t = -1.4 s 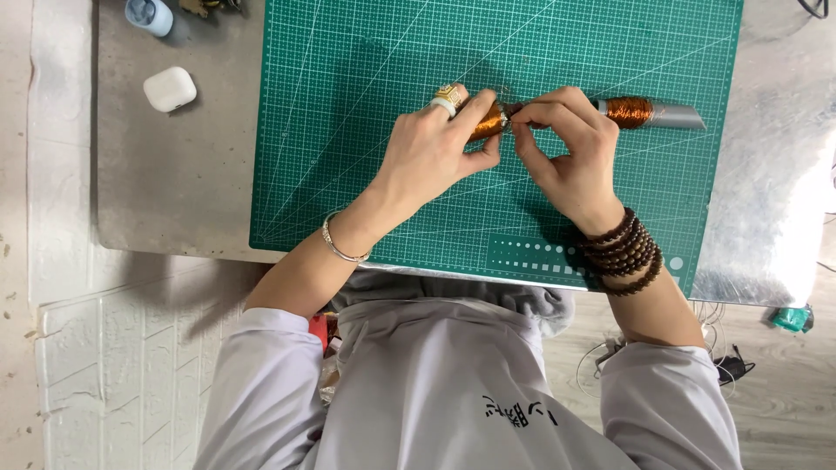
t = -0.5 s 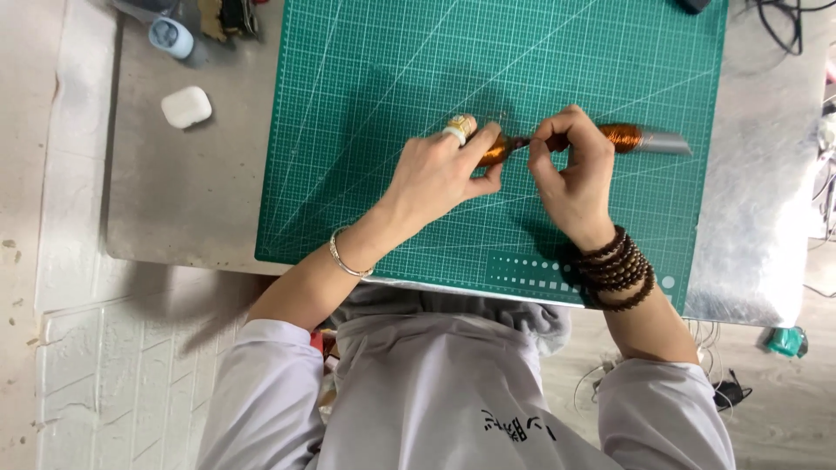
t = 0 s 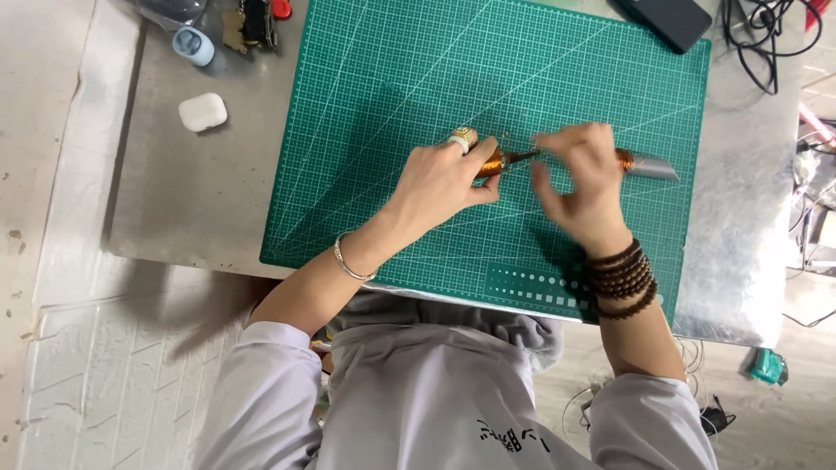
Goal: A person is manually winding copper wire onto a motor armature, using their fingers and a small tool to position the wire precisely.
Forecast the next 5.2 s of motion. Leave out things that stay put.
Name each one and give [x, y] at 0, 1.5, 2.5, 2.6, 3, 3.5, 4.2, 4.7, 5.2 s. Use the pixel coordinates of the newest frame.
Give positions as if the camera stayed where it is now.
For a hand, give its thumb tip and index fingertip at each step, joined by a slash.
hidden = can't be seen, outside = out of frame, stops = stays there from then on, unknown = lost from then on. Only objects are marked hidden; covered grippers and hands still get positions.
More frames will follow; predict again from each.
copper-wound motor armature: [494, 163] [490, 166] [495, 181] [496, 181] [495, 182] [488, 183] [489, 190] [489, 193] [489, 154]
left hand: [501, 174]/[495, 147] [500, 176]/[491, 168] [501, 196]/[495, 175] [502, 196]/[497, 176] [509, 202]/[497, 173] [498, 204]/[480, 188] [495, 207]/[481, 191] [495, 209]/[478, 197] [502, 171]/[489, 148]
right hand: [539, 155]/[534, 145] [569, 140]/[570, 132] [518, 163]/[515, 169] [522, 161]/[518, 167] [527, 154]/[525, 162] [503, 187]/[504, 188] [508, 191]/[517, 192] [539, 196]/[536, 192] [529, 167]/[530, 162]

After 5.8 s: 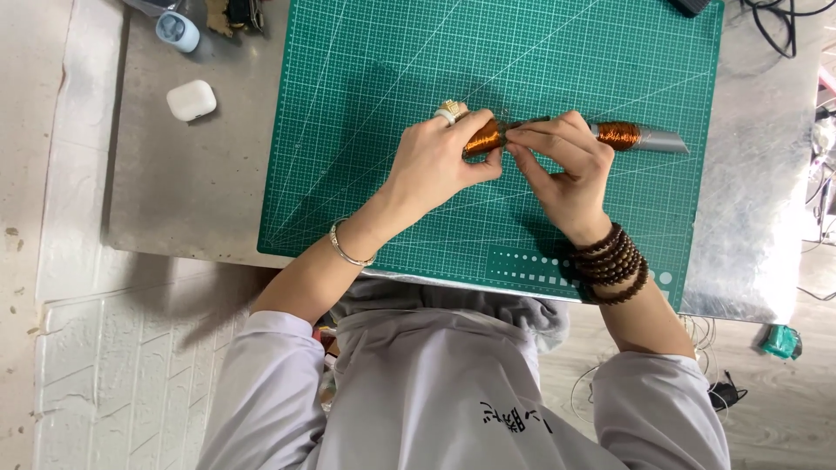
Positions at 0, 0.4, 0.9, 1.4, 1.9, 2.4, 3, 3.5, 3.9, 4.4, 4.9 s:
left hand: [506, 155]/[491, 121] [505, 158]/[493, 120] [497, 148]/[498, 114] [497, 143]/[502, 112] [503, 157]/[496, 119] [491, 139]/[502, 117] [496, 149]/[503, 125] stops
right hand: [506, 141]/[504, 135] [499, 155]/[498, 153] [521, 133]/[517, 131] [530, 146]/[526, 154] [527, 143]/[529, 158] [519, 140]/[516, 136] [519, 139]/[512, 149] [521, 140]/[520, 138] [523, 143]/[521, 143] stops

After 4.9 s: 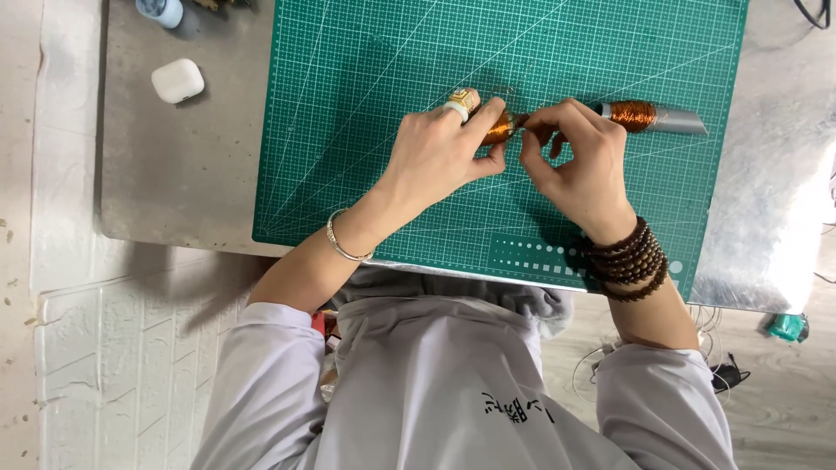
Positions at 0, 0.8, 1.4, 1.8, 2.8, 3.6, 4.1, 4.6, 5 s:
left hand: [501, 135]/[502, 105] [498, 134]/[506, 109] [490, 129]/[504, 98] [493, 131]/[504, 102] [514, 157]/[503, 121] [513, 157]/[504, 124] stops
right hand: [529, 131]/[527, 129] [520, 135]/[516, 134] [521, 131]/[518, 130] [522, 131]/[514, 136] [516, 133]/[516, 127] [519, 132]/[518, 128] [518, 136]/[516, 133] stops

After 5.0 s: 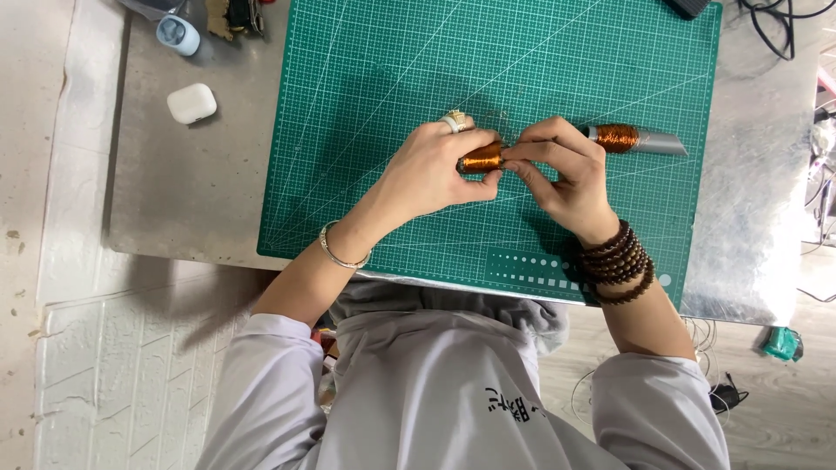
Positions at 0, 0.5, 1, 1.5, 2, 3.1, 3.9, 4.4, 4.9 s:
left hand: [507, 178]/[496, 147] [507, 179]/[497, 148] [505, 174]/[500, 145] [507, 176]/[501, 145] [508, 160]/[500, 124] [502, 157]/[498, 121] [505, 162]/[503, 126] [507, 163]/[501, 124] [508, 169]/[506, 134]
right hand: [507, 154]/[505, 154] [508, 157]/[509, 154] [509, 157]/[512, 152] [507, 158]/[511, 155] [510, 147]/[514, 143] [516, 144]/[517, 115] [515, 157]/[516, 138] stops

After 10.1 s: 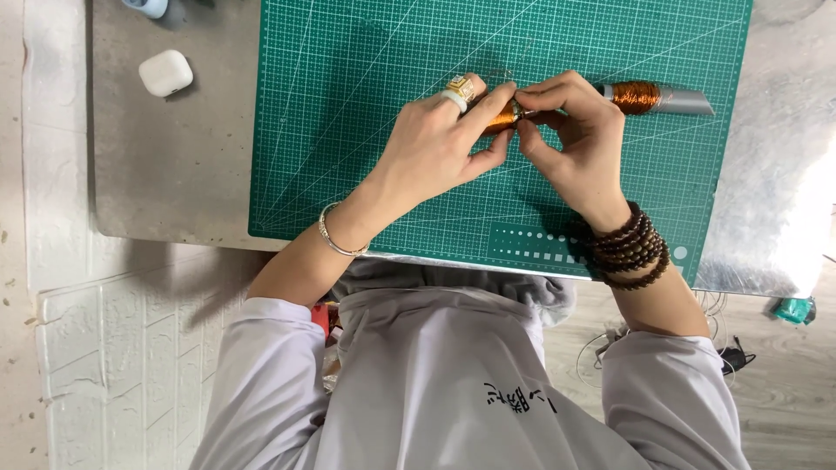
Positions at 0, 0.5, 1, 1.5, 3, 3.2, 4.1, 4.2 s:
left hand: [508, 128]/[508, 85] [505, 130]/[516, 93] [506, 131]/[509, 94] [507, 136]/[513, 102] [492, 95]/[517, 91] [490, 96]/[520, 93] [496, 98]/[526, 105] [497, 99]/[527, 106]
right hand: [519, 120]/[517, 103] [516, 124]/[519, 101] [511, 126]/[515, 101] [513, 116]/[518, 106] [520, 116]/[528, 105] [524, 117]/[528, 104] [528, 119]/[527, 123] [530, 118]/[526, 121]

